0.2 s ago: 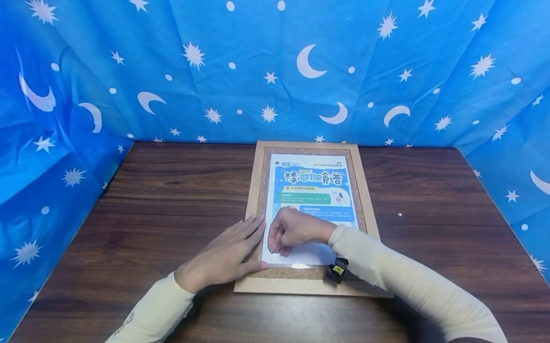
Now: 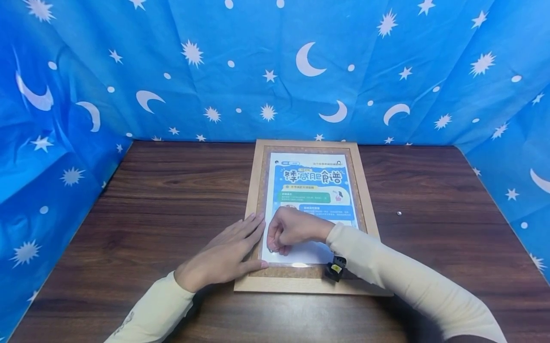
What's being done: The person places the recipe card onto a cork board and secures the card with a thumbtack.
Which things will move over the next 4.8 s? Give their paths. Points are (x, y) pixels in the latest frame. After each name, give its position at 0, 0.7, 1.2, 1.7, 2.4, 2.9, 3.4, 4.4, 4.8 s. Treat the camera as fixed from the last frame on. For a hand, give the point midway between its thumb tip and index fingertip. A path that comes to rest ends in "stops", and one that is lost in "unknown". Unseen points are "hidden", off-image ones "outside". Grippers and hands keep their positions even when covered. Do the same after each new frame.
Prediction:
right hand: (263, 245) (263, 245) (263, 246) (263, 245) (273, 235) (324, 210) (374, 206) (386, 212) (382, 209)

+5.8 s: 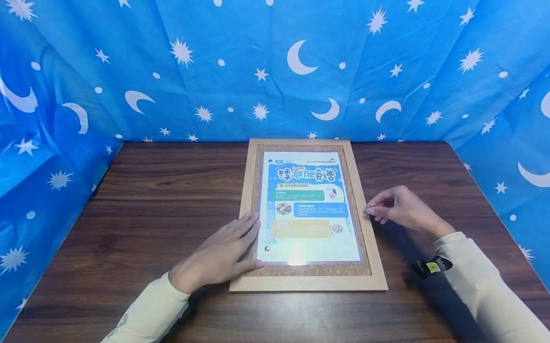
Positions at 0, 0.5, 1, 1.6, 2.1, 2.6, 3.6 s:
small metal thumbtack: (365, 211) (361, 211) (358, 219) (352, 233) (348, 246) (348, 248) hidden
right hand: (355, 210) (350, 213) (346, 218) (341, 232) (336, 243) (336, 246) unknown

